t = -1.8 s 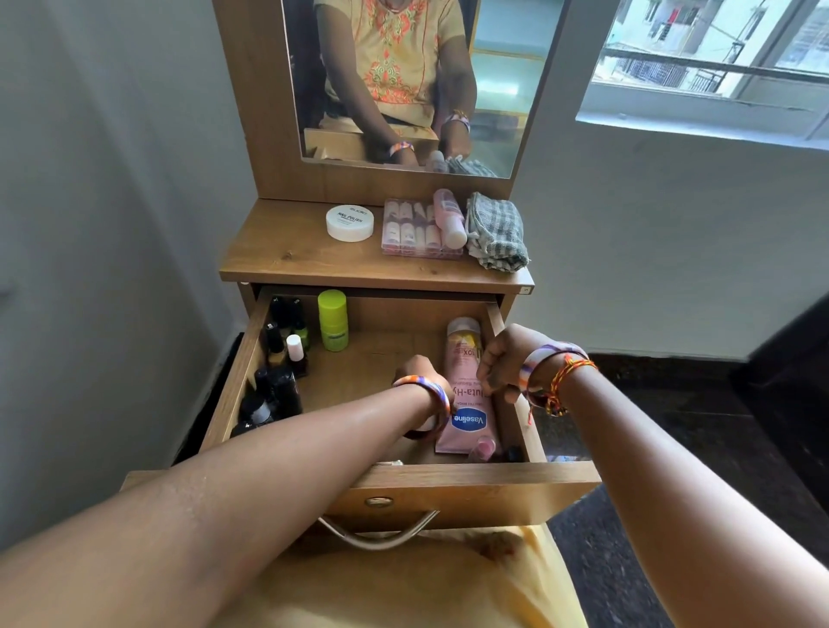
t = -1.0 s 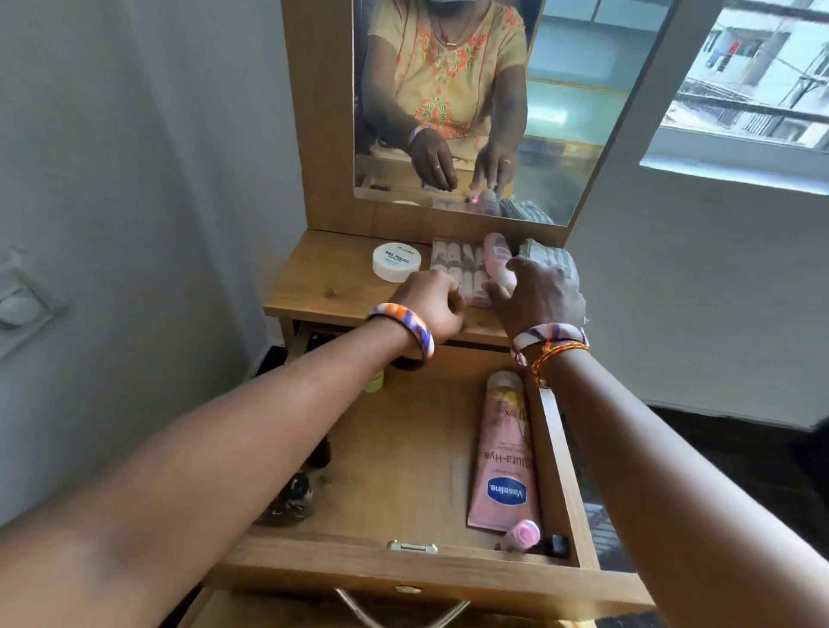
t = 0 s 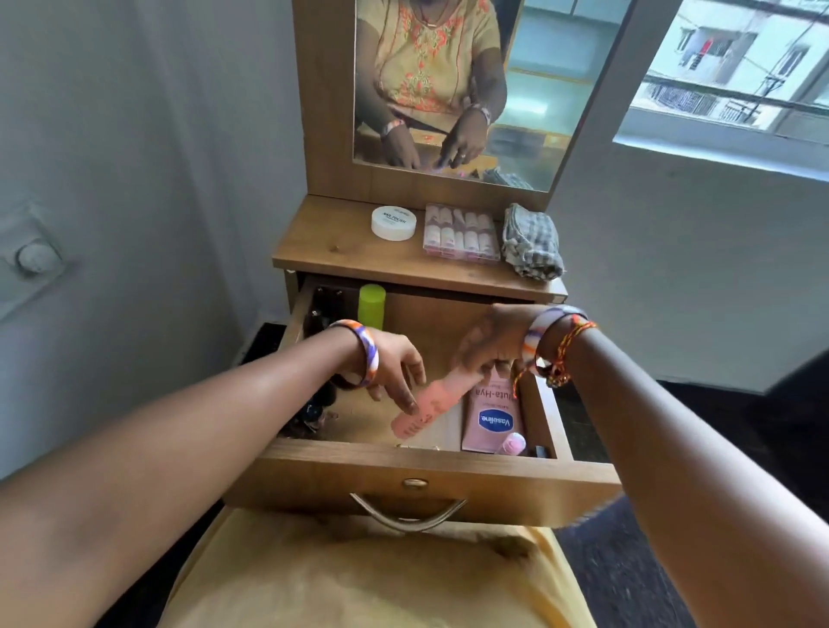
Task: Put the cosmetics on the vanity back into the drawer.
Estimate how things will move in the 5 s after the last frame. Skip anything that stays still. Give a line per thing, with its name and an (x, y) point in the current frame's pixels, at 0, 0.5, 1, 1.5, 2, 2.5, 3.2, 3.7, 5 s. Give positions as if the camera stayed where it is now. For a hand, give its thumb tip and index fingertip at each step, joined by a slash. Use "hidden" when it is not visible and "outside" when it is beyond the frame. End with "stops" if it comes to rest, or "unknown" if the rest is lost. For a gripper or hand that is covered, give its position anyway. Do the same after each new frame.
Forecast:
small pink bottle with white cap: (434, 401) (422, 438) (411, 445) (402, 440) stops
round white jar: (394, 223) (394, 223) (394, 223) (394, 223) (386, 220) (393, 361) (353, 369) (347, 362) (347, 362)
clear box of pink artificial nails: (461, 233) (461, 233) (461, 233) (461, 233) (461, 233) (461, 233) (461, 233) (461, 233) (444, 275)
left hand: (415, 407)/(420, 387) (401, 440)/(414, 428) (383, 443)/(393, 430) (384, 230)/(384, 230) (356, 226)/(361, 228) (383, 295)/(368, 305) (379, 292)/(365, 306) (393, 238)/(395, 245) (398, 286)/(402, 287)
right hand: (482, 355)/(470, 359) (468, 446)/(456, 429) (445, 442)/(435, 433) (413, 246)/(405, 238) (373, 235)/(398, 215) (396, 387)/(398, 353) (368, 395)/(372, 358) (397, 276)/(397, 263) (483, 308)/(478, 283)

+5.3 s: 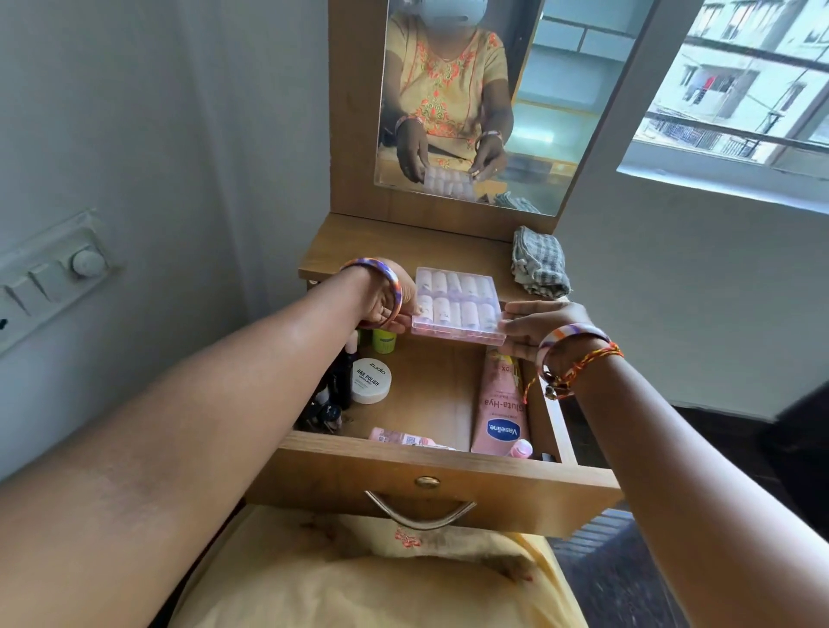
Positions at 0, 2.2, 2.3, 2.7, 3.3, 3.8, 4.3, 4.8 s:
clear box of pink artificial nails: (457, 304) hidden hidden hidden (449, 372) (449, 374) (454, 361) (454, 361)

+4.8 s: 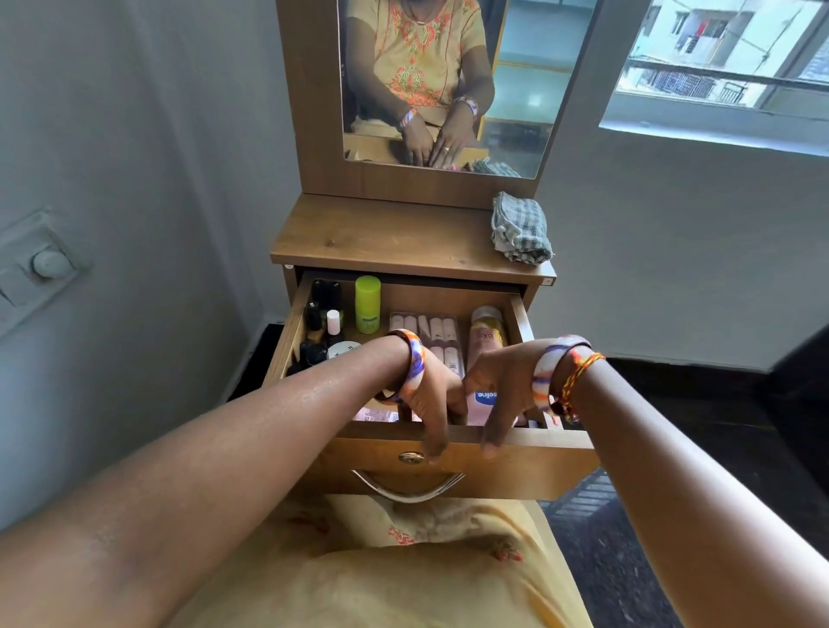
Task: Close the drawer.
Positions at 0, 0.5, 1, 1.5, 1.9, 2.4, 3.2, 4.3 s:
wooden drawer with metal handle: (412, 457) (412, 431) (414, 383) (416, 318) (418, 297) stops
left hand: (436, 450)/(447, 431) (443, 433)/(447, 409) (445, 373)/(452, 326) (436, 291)/(434, 221) (422, 273)/(412, 221) (416, 274)/(416, 226) (384, 282)/(381, 222) (390, 292)/(376, 240)
right hand: (470, 447)/(458, 407) (473, 417)/(455, 390) (470, 368)/(443, 292) (473, 295)/(459, 237) (477, 289)/(460, 238) (474, 297)/(466, 256) (473, 291)/(463, 250) (455, 287)/(457, 263)

